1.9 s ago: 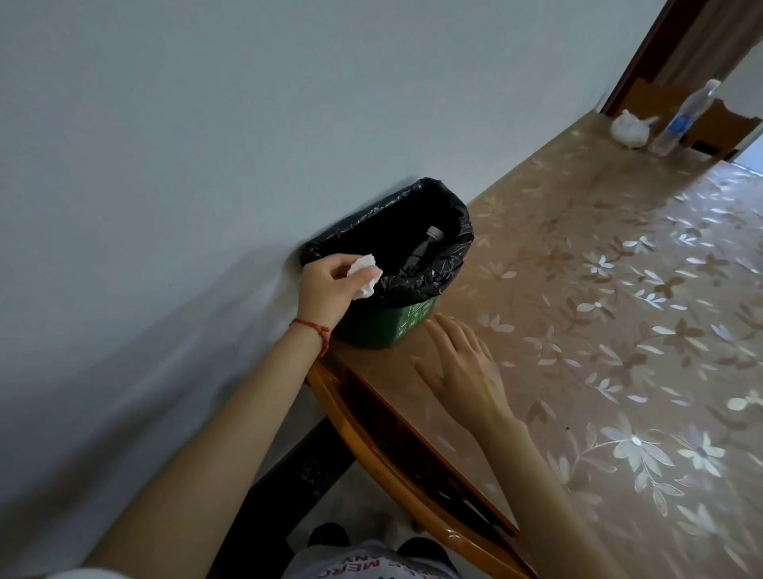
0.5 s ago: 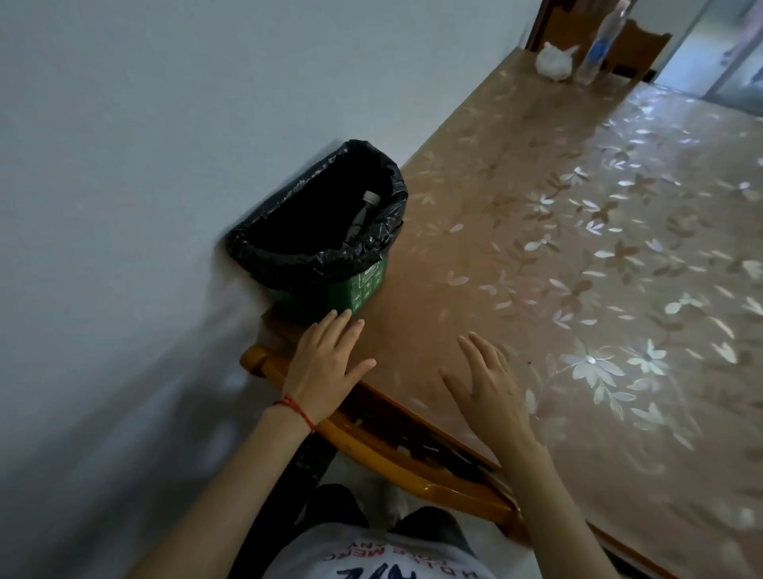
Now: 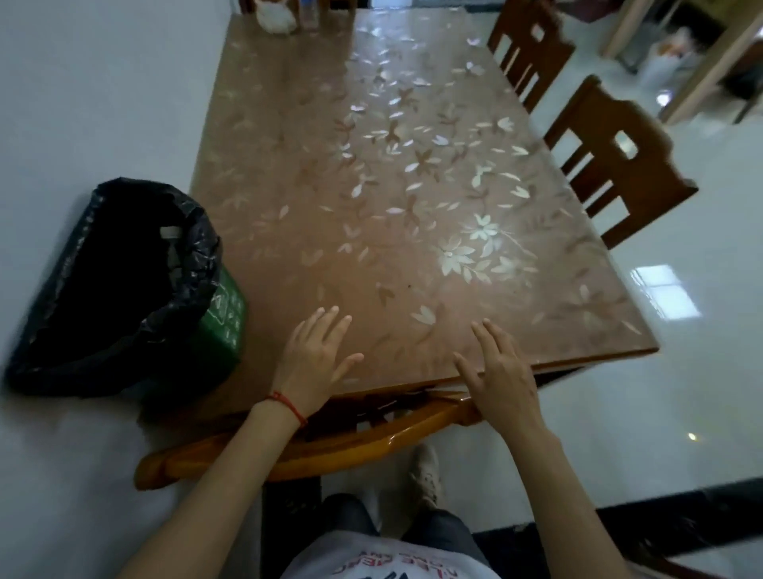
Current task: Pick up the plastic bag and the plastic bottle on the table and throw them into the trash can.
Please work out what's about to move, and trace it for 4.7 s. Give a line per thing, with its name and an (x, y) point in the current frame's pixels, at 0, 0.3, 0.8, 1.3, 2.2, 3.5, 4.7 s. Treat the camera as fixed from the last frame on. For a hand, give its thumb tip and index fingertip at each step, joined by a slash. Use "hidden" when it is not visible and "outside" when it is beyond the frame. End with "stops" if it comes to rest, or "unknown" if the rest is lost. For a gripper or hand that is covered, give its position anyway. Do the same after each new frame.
left hand: (363, 351)/(343, 330) (473, 340)/(448, 322) (678, 410)/(658, 376) outside outside outside (662, 61)/(637, 63)
right hand: (452, 354)/(473, 325) (565, 405)/(596, 384) outside outside outside outside (712, 51)/(707, 46)

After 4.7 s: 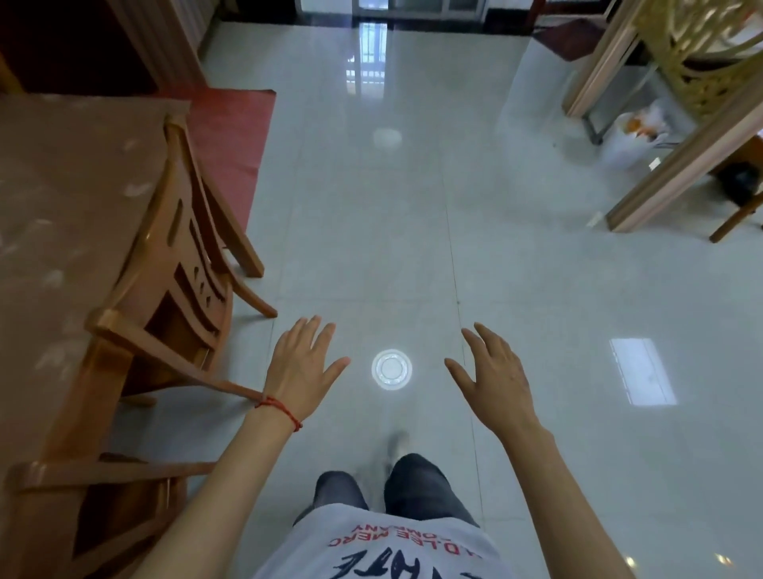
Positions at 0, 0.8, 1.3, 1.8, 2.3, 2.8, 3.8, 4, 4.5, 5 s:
left hand: (346, 358)/(325, 332) (372, 142)/(356, 128) (346, 32)/(332, 57) outside/(302, 21) outside/(248, 5) outside/(184, 20) outside/(4, 4) outside outside outside
right hand: (449, 358)/(466, 327) (440, 137)/(448, 125) (400, 44)/(409, 37) outside outside outside outside outside outside outside

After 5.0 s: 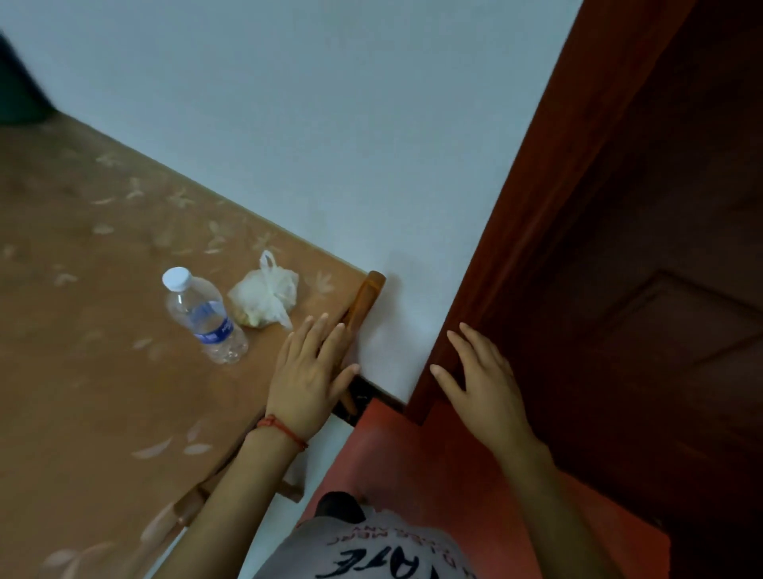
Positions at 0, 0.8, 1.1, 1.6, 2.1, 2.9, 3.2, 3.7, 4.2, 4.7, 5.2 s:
clear plastic bottle with blue label: (207, 318) (207, 318) (207, 318) (202, 314) (174, 344) (165, 368) (149, 378) (116, 411) (80, 483) outside outside
knotted white plastic bag: (263, 295) (263, 295) (263, 295) (263, 295) (265, 293) (248, 294) (237, 298) (209, 314) (169, 341) (51, 492) outside
left hand: (357, 351)/(336, 336) (243, 340)/(215, 344) (258, 374)/(225, 370) (226, 303)/(168, 303) (189, 326)/(137, 331) (176, 351)/(122, 356) (162, 359)/(104, 368) (134, 391)/(66, 408) (107, 429)/(11, 499) outside outside
right hand: (434, 362)/(449, 325) (296, 280)/(289, 254) (287, 271)/(277, 246) (287, 271)/(286, 254) (262, 285)/(277, 269) (252, 285)/(253, 271) (240, 286)/(237, 267) (212, 300)/(207, 282) (174, 328)/(159, 312) (54, 480)/(19, 458) outside

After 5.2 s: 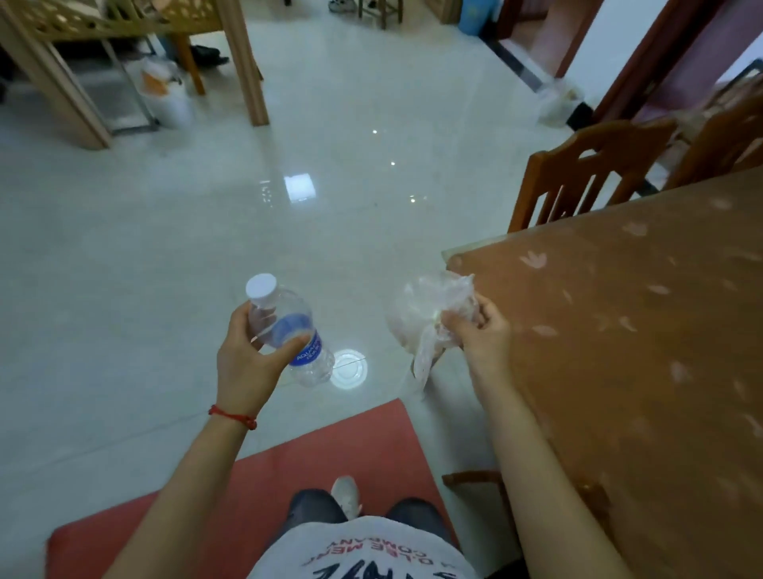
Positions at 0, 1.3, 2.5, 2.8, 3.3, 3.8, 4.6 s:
clear plastic bottle with blue label: (290, 331) (251, 107) (391, 20) (437, 21) (495, 25) (581, 19) (692, 16)
knotted white plastic bag: (430, 313) (337, 116) (436, 55) (466, 58) (519, 56) (612, 47) (724, 34)
left hand: (315, 334)/(273, 301) (259, 105)/(238, 89) (396, 22)/(396, 8) (439, 23)/(446, 12) (496, 26)/(503, 17) (584, 18)/(587, 11) (696, 15)/(698, 9)
right hand: (439, 314)/(454, 295) (340, 111)/(351, 103) (440, 56)/(454, 56) (470, 58)/(485, 66) (523, 56)/(537, 67) (616, 47)/(631, 55) (727, 39)/(741, 41)

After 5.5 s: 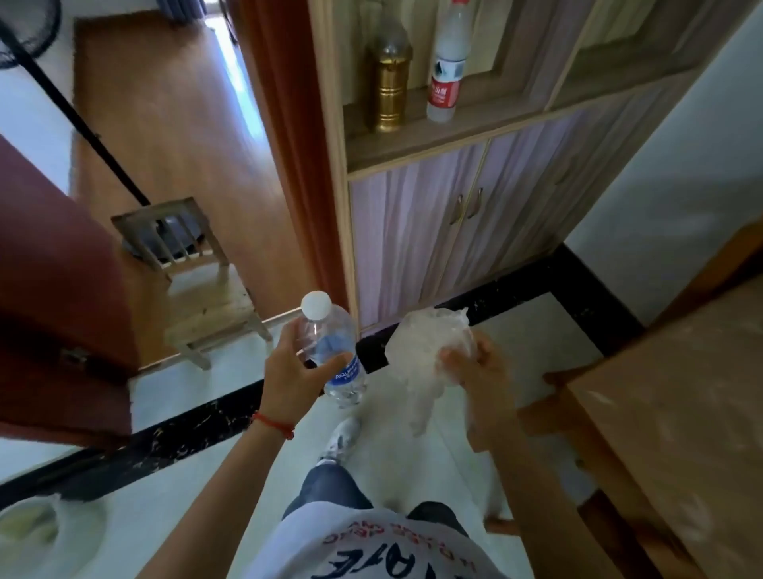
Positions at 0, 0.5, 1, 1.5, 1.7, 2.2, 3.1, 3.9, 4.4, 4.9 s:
clear plastic bottle with blue label: (334, 350) (414, 244) (508, 221) (608, 166) (641, 146) (692, 113) outside outside outside outside
knotted white plastic bag: (429, 350) (479, 289) (567, 282) (666, 214) (684, 195) (744, 144) outside outside outside outside
left hand: (352, 355)/(314, 318) (422, 252)/(419, 218) (513, 229)/(520, 200) (614, 176)/(618, 148) (643, 155)/(653, 128) (694, 119)/(704, 98) outside outside outside outside
right hand: (440, 351)/(442, 344) (490, 291)/(504, 287) (576, 288)/(594, 288) (677, 218)/(693, 214) (696, 199)/(710, 200) (756, 148)/outside outside outside outside outside

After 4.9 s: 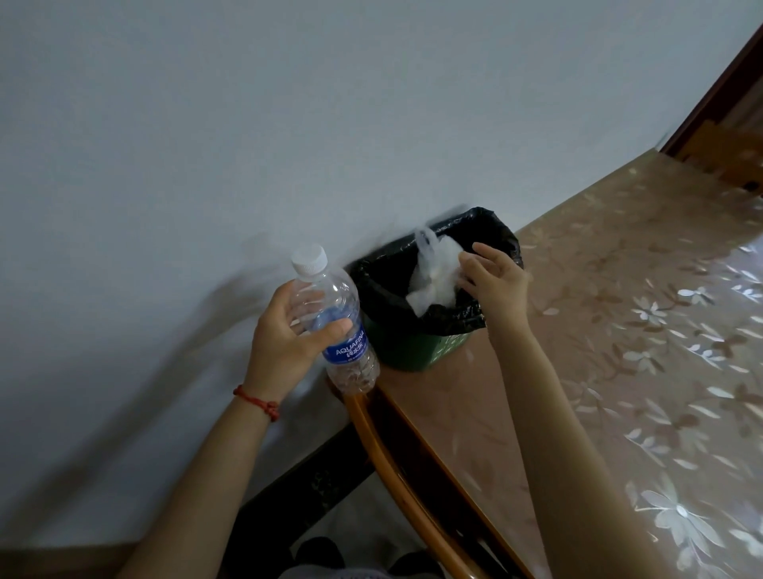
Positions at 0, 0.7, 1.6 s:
clear plastic bottle with blue label: (335, 320) (361, 260) (427, 253)
knotted white plastic bag: (434, 273) (430, 290) (430, 290)
left hand: (346, 324)/(321, 277) (371, 256)/(336, 213) (433, 232)/(379, 217)
right hand: (461, 255)/(471, 247) (453, 350)/(466, 330) (457, 368)/(464, 344)

